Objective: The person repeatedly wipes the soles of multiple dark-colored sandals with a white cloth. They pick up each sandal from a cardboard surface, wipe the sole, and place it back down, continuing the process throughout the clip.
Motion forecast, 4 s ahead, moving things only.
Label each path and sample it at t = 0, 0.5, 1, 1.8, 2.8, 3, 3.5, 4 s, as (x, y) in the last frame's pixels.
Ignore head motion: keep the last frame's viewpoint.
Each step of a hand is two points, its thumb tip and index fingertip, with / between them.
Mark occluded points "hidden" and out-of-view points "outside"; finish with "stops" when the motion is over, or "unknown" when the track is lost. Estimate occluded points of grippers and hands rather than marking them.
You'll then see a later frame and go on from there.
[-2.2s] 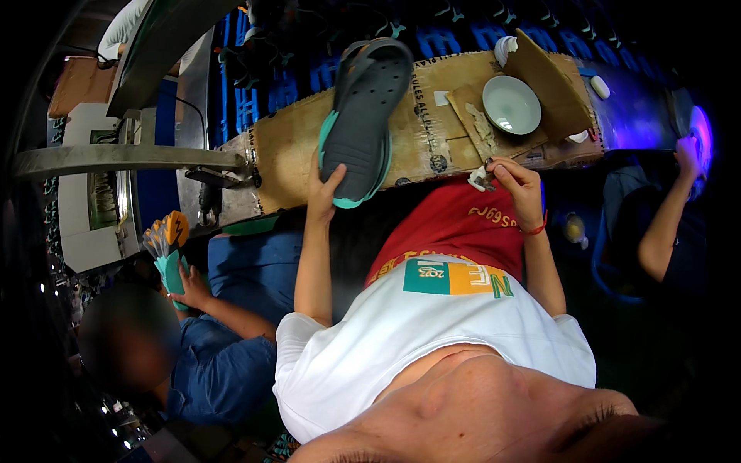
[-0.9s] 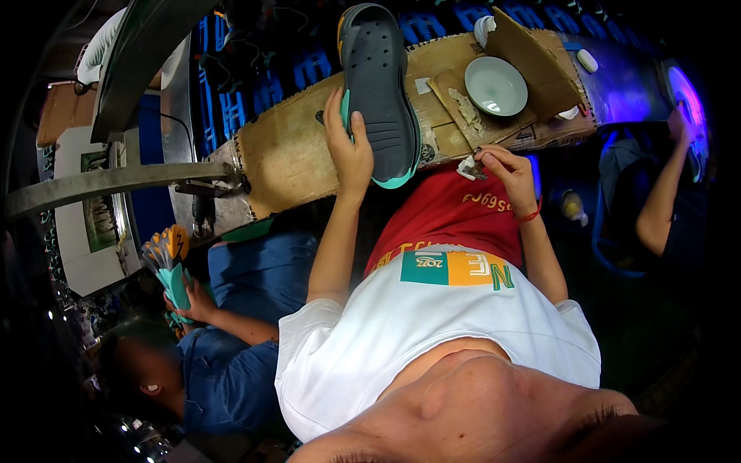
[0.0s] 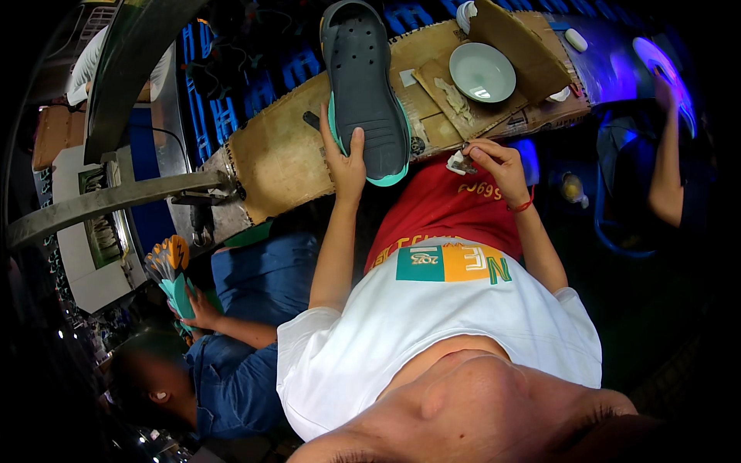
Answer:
white cloth on a metal clip: (459, 162) (457, 163) (458, 164) (475, 79) (476, 92) (459, 121) (451, 127) (437, 147)
gray sandal sole with teal trim: (365, 93) (363, 97) (365, 98) (368, 99) (339, 103) (341, 102) (326, 129) (371, 194)
left hand: (359, 129)/(331, 106) (373, 135)/(348, 120) (379, 139)/(342, 123) (361, 149)/(347, 130) (408, 169)/(382, 113) (413, 173)/(389, 118) (425, 182)/(401, 105) (336, 134)/(384, 102)
right hand: (473, 153)/(467, 153) (469, 155)/(462, 154) (472, 155)/(465, 154) (482, 82)/(480, 74) (488, 84)/(482, 82) (474, 115)/(468, 110) (469, 130)/(462, 122) (458, 143)/(450, 139)

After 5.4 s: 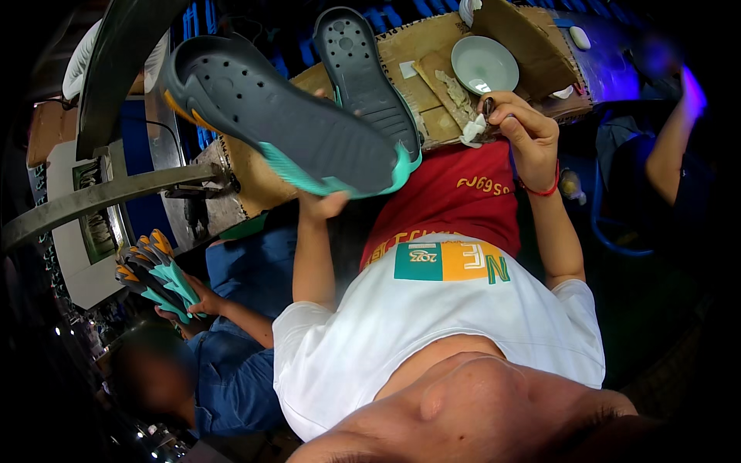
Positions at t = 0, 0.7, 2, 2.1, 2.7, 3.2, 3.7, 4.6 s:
white cloth on a metal clip: (475, 128) (483, 81) (457, 122) (454, 118) (455, 134) (439, 152) (425, 175) (477, 128)
gray sandal sole with teal trim: (289, 122) (324, 131) stops
gray sandal sole with teal trim: (366, 87) (366, 87) (333, 87) (335, 86) (327, 146) (364, 193) (376, 197) (294, 106)
left hand: (348, 178)/(323, 103) (302, 157)/(286, 147) (408, 160)/(376, 80) (411, 161)/(374, 78) (390, 141)/(385, 80) (346, 124)/(388, 94) (408, 148)/(372, 111) (272, 143)/(284, 118)
right hand: (499, 123)/(489, 120) (493, 79)/(490, 71) (485, 102)/(475, 97) (470, 118)/(465, 108) (471, 126)/(463, 123) (458, 146)/(451, 141) (448, 169)/(442, 164) (498, 121)/(487, 120)

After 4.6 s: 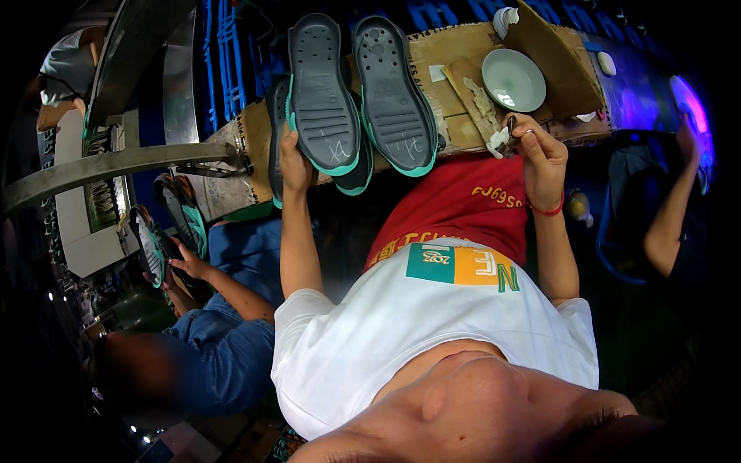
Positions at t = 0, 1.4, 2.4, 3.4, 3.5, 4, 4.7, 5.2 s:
white cloth on a metal clip: (500, 140) (500, 79) (474, 120) (478, 149) (479, 149) (453, 98) (446, 66) (572, 97)
gray sandal sole with teal trim: (321, 95) (338, 108) stops
gray sandal sole with teal trim: (277, 133) (283, 149) (392, 74) (354, 168) (352, 154) (414, 83) (431, 102) outside
left hand: (292, 130)/(306, 106) (246, 180)/(279, 147) (452, 166)/(430, 106) (441, 166)/(429, 92) (446, 168)/(428, 89) (453, 194)/(412, 87) (442, 217)/(428, 101) outside
right hand: (522, 135)/(511, 133) (501, 81)/(502, 75) (486, 130)/(485, 118) (494, 142)/(485, 136) (497, 138)/(488, 132) (474, 111)/(471, 100) (469, 77)/(466, 65) (597, 106)/(587, 97)

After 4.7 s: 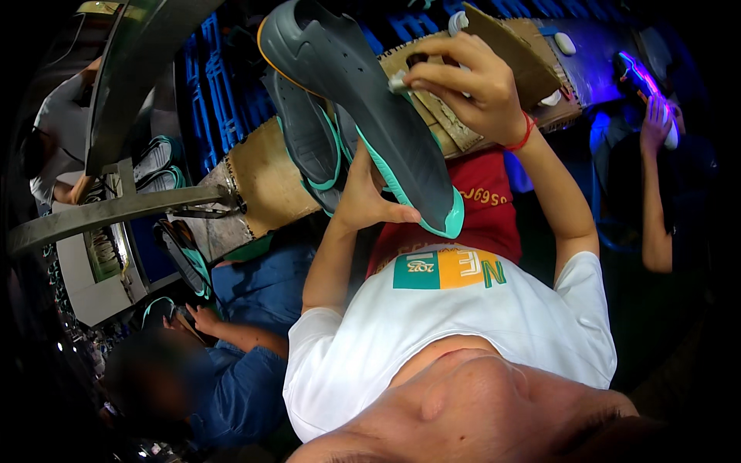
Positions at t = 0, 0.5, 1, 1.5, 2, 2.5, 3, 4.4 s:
white cloth on a metal clip: (398, 81) (525, 82) (518, 118) (528, 125) (487, 136) (479, 145) (502, 141) (481, 139)
gray sandal sole with teal trim: (308, 133) (308, 133) (308, 133) (308, 133) (308, 133) (304, 116) (266, 92) hidden
gray sandal sole with teal trim: (368, 116) (224, 32) hidden hidden hidden hidden hidden hidden
left hand: (421, 222)/(392, 118) (345, 17)/outside outside unknown
right hand: (422, 87)/(416, 76) (551, 84)/(540, 78) (541, 117)/(532, 114) (547, 125)/(540, 122) (509, 131)/(500, 127) (499, 140)/(491, 137) (521, 136)/(513, 132) (499, 132)/(491, 129)

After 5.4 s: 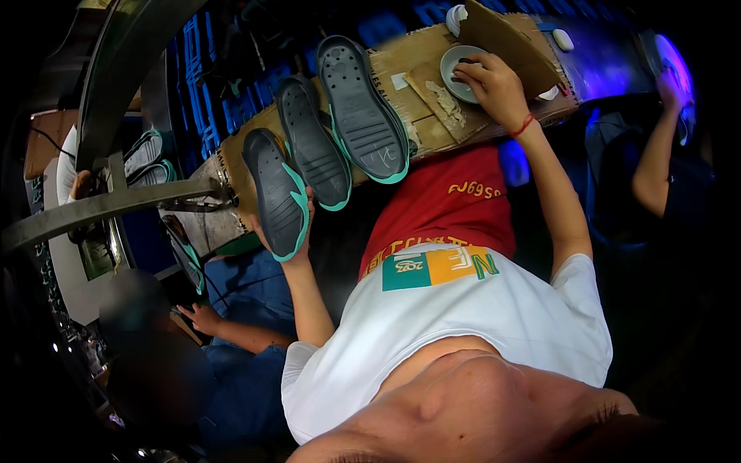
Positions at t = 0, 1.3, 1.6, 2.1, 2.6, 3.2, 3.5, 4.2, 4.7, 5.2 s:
white cloth on a metal clip: (459, 76) (432, 119) (441, 136) (448, 149) (421, 112) (411, 80) (477, 72) (501, 128) (470, 137) (494, 137)
gray sandal sole with teal trim: (313, 144) (313, 144) (313, 144) (313, 144) (313, 144) (313, 144) (313, 144) (313, 144) (313, 144) (237, 129)
gray sandal sole with teal trim: (278, 194) (322, 105) (306, 129) (307, 168) (359, 100) (379, 105) (329, 97) hidden hidden hidden
left hand: (247, 219)/(277, 183) (421, 177)/(391, 111) (425, 186)/(396, 110) (432, 190)/(411, 125) (434, 198)/(380, 102) (433, 215)/(395, 109) (427, 184)/(390, 89) (313, 14)/outside (283, 119)/(268, 106) (191, 78)/(198, 49)
right hand: (464, 75)/(462, 67) (453, 125)/(446, 115) (459, 135)/(452, 129) (462, 132)/(455, 134) (444, 118)/(439, 107) (435, 86)/(430, 74) (500, 78)/(493, 70) (522, 124)/(514, 120) (490, 131)/(483, 129) (511, 131)/(504, 128)

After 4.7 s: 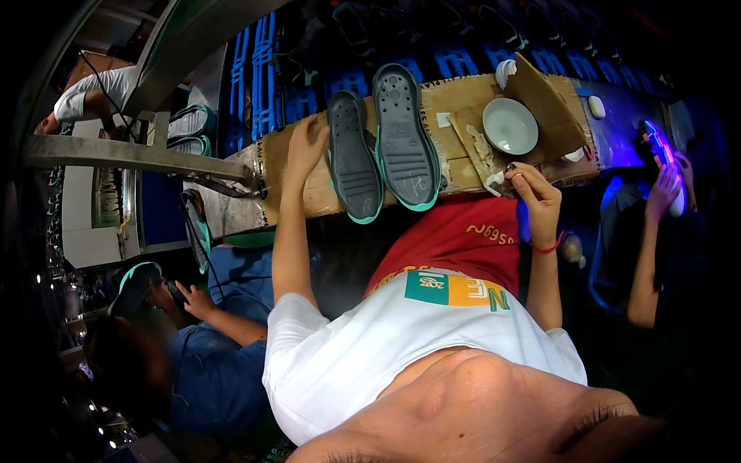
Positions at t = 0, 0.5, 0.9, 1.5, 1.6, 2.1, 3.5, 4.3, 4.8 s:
white cloth on a metal clip: (496, 182) (517, 186) (510, 180) (502, 180) (507, 182) (497, 184) (491, 189) (499, 130) (493, 121)
gray sandal sole with teal trim: (353, 157) (303, 122) outside outside outside outside hidden hidden hidden
gray sandal sole with teal trim: hidden hidden hidden hidden hidden hidden hidden (305, 164) (322, 147)
left hand: (327, 130)/(315, 115) (257, 67)/(270, 42) (146, 7)/(153, 1) outside outside outside (440, 125)/(406, 77) (295, 195)/(300, 183) (323, 182)/(334, 148)
right hand: (515, 179)/(509, 177) (533, 183)/(528, 179) (528, 177)/(523, 173) (519, 176)/(514, 173) (523, 178)/(517, 175) (515, 180)/(508, 178) (507, 183)/(501, 180) (503, 134)/(502, 127) (494, 123)/(495, 117)

